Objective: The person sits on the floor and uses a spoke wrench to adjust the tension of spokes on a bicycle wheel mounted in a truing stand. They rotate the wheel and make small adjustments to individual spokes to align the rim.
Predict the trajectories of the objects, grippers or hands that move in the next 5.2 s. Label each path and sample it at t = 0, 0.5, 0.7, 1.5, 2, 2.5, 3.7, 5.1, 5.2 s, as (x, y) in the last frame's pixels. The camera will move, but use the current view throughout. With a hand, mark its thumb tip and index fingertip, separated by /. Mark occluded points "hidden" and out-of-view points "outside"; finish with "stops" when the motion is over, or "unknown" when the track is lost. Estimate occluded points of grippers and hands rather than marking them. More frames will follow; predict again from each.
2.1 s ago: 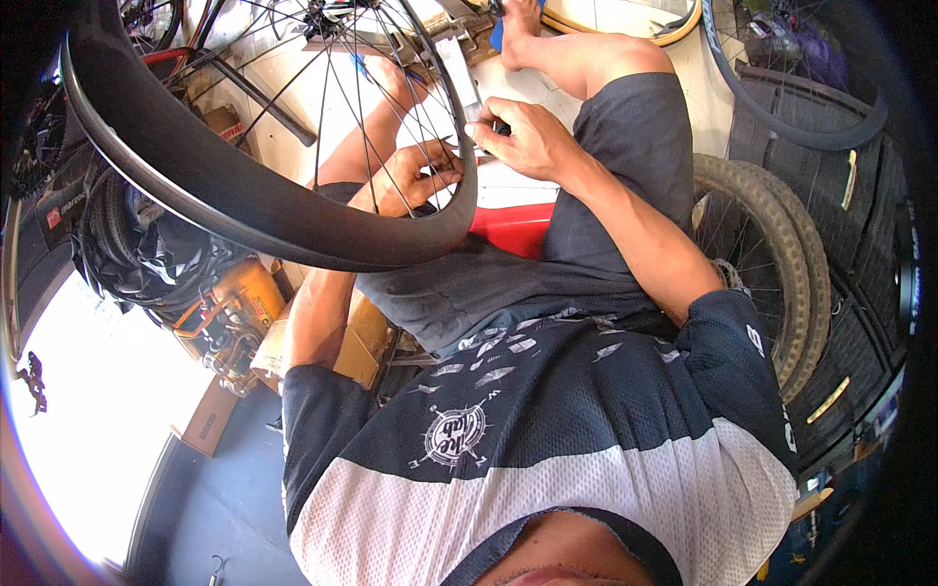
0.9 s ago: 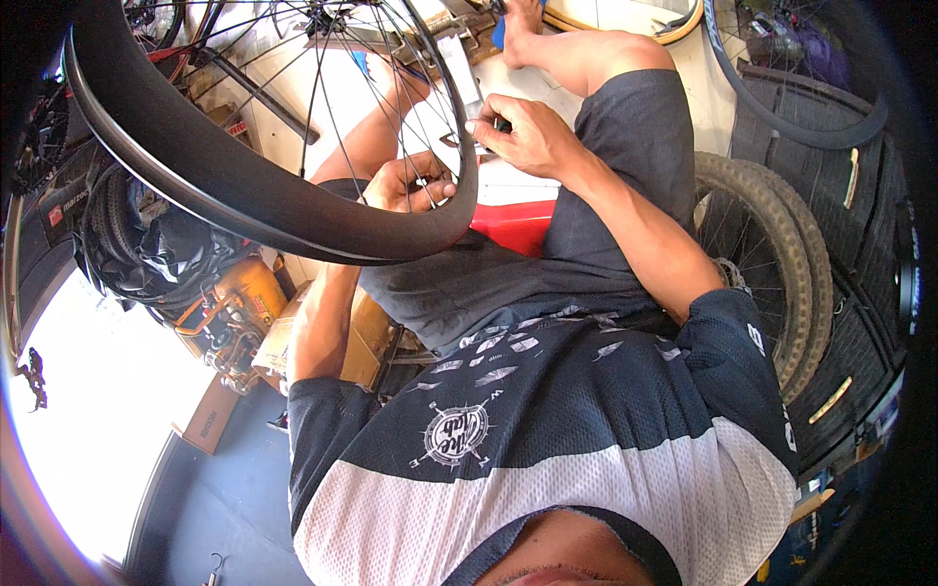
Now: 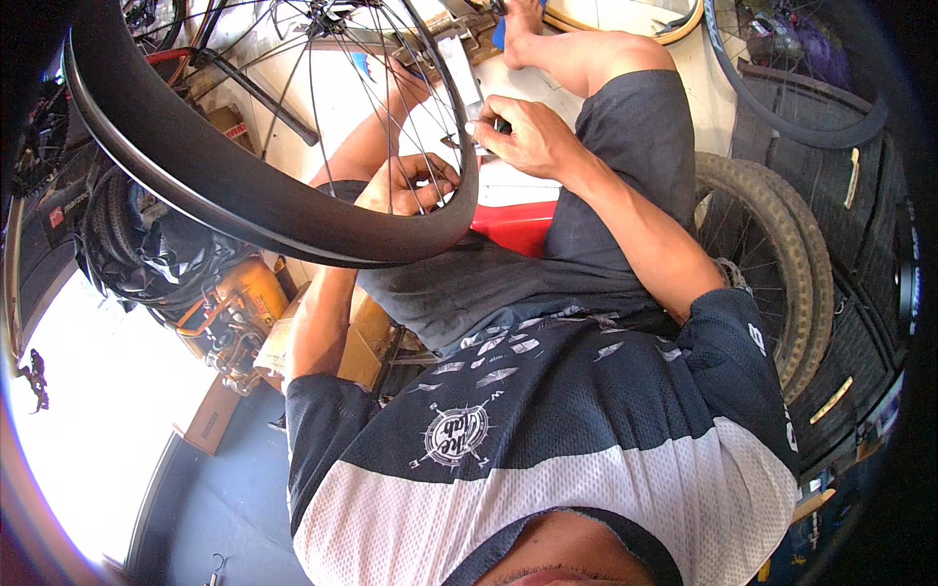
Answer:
left hand: (453, 190)/(457, 186) (432, 181)/(441, 188) (447, 195)/(445, 198) (454, 189)/(436, 204) (435, 167)/(440, 186) (446, 195)/(443, 196) (442, 191)/(455, 187) (439, 204)/(447, 192) (442, 201)/(448, 194)
right hand: (473, 131)/(488, 128) (471, 132)/(488, 132) (472, 131)/(488, 132) (473, 134)/(489, 130) (475, 134)/(490, 131) (472, 135)/(489, 133) (430, 155)/(423, 143) (427, 165)/(430, 159) (429, 162)/(433, 156)

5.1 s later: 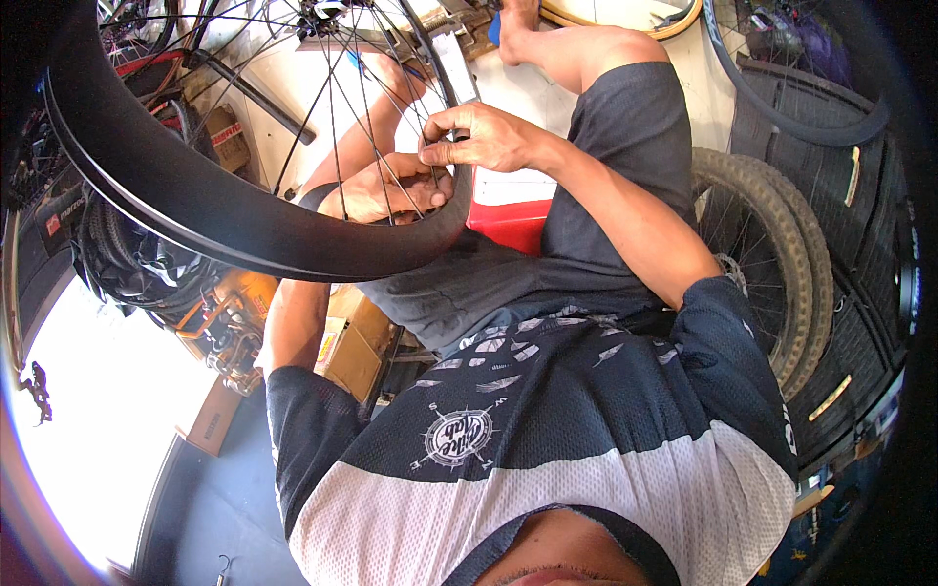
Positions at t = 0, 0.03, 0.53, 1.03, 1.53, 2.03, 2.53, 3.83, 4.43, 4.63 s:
left hand: (434, 202)/(442, 190) (437, 199)/(443, 191) (442, 192)/(441, 196) (441, 180)/(444, 188) (436, 193)/(448, 193) (429, 192)/(427, 205) (423, 193)/(433, 196) (430, 199)/(434, 201) stops
right hand: (421, 163)/(425, 157) (423, 160)/(427, 154) (425, 158)/(426, 146) (427, 158)/(431, 147) (427, 159)/(428, 150) (424, 167)/(424, 155) (422, 158)/(428, 137) stops

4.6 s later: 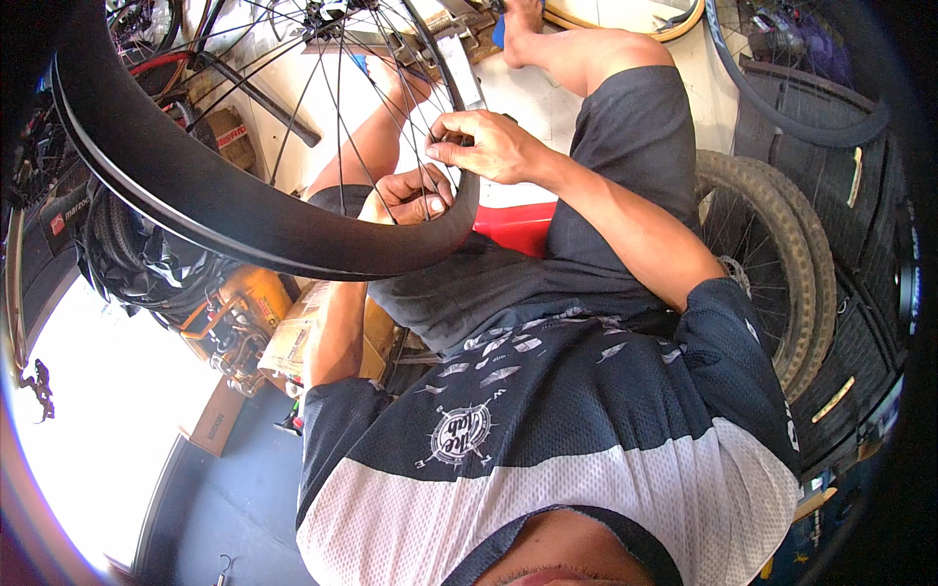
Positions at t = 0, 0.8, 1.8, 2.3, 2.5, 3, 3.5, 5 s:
left hand: (444, 200)/(446, 201) (441, 198)/(445, 201) (442, 197)/(445, 200) (436, 194)/(442, 202) (402, 171)/(425, 181) (438, 194)/(449, 193) (446, 190)/(447, 192) (427, 193)/(438, 188)

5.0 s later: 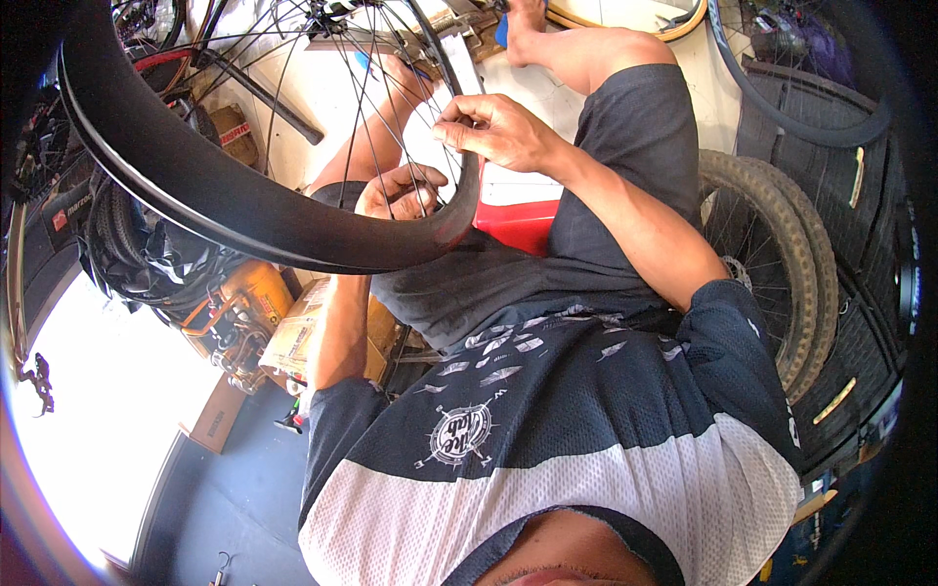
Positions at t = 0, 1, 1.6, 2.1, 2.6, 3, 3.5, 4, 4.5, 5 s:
left hand: (428, 192)/(439, 187) (434, 195)/(432, 197) (430, 199)/(435, 201) (431, 204)/(432, 207) (436, 181)/(444, 182) (461, 189)/(451, 192) (449, 170)/(452, 186) (449, 191)/(448, 195) (446, 195)/(445, 197) (436, 176)/(438, 191)
right hand: (438, 137)/(443, 140) (437, 138)/(442, 139) (439, 140)/(444, 140) (437, 141)/(443, 139) (440, 142)/(446, 139) (442, 136)/(445, 136) (445, 134)/(452, 135) (435, 131)/(440, 128) (414, 127)/(424, 121) (416, 127)/(426, 123)

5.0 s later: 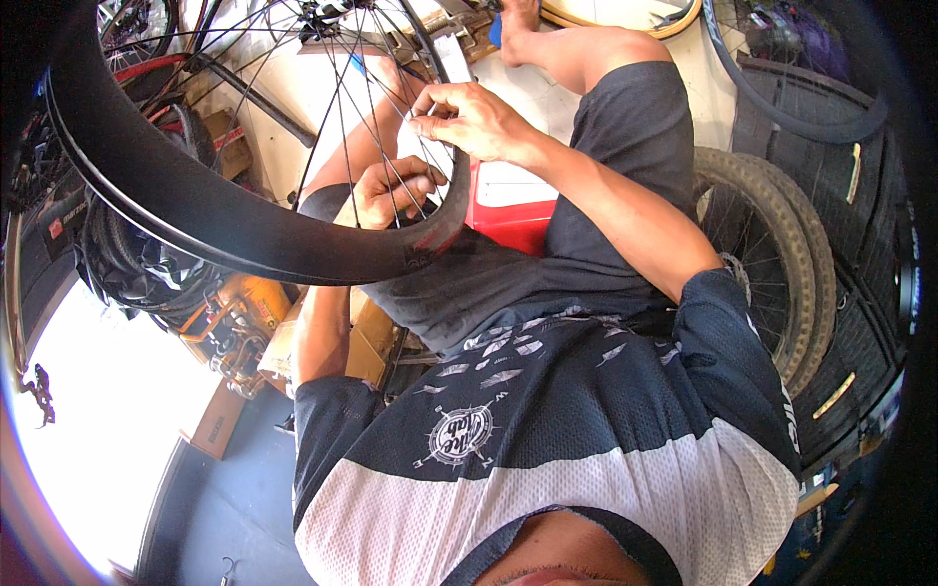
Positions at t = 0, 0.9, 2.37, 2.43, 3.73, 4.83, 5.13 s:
left hand: (430, 180)/(432, 195) (413, 166)/(422, 186) (437, 205)/(445, 207) (439, 208)/(446, 206) (445, 197)/(445, 199) (425, 147)/(430, 134) (428, 143)/(436, 134)
right hand: (409, 131)/(418, 127) (417, 122)/(418, 128) (413, 160)/(434, 154) (413, 160)/(435, 154) (409, 157)/(425, 146) (450, 163)/(470, 158) (437, 179)/(460, 174)

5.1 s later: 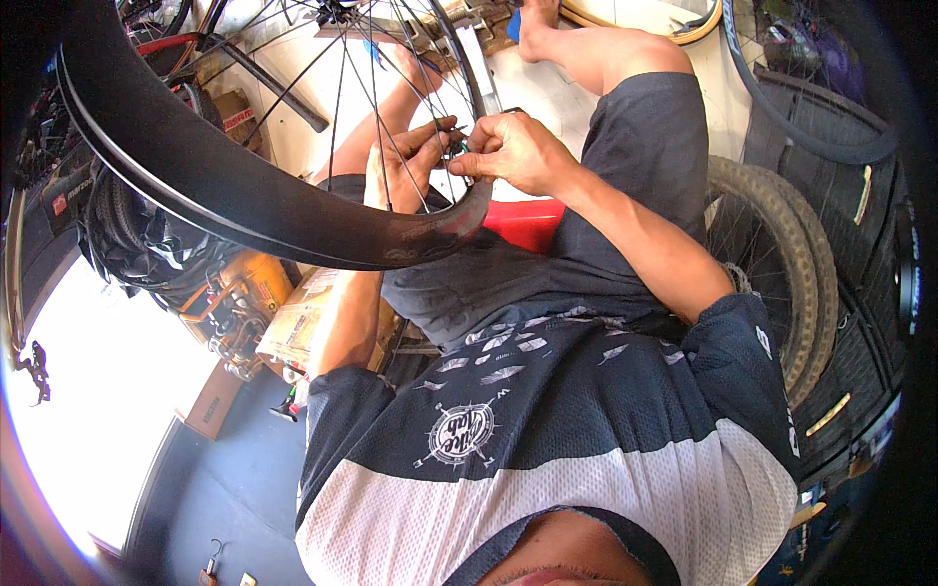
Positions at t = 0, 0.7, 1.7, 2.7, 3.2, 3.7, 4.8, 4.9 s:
small green spoke wrench: (457, 148) (454, 150) (456, 165) (455, 159) (452, 159) (487, 121) stops
left hand: (443, 133)/(451, 125) (445, 132)/(455, 131) (439, 140)/(446, 133) (438, 135)/(445, 129) (432, 141)/(438, 133) (419, 148)/(427, 142) (410, 150)/(438, 169) (420, 154)/(442, 169)
right hand: (450, 170)/(474, 167) (444, 170)/(470, 171) (452, 151)/(450, 144) (460, 149)/(456, 138) (448, 149)/(467, 163) (477, 92)/(484, 119) (477, 104)/(477, 119) (478, 103)/(479, 119)

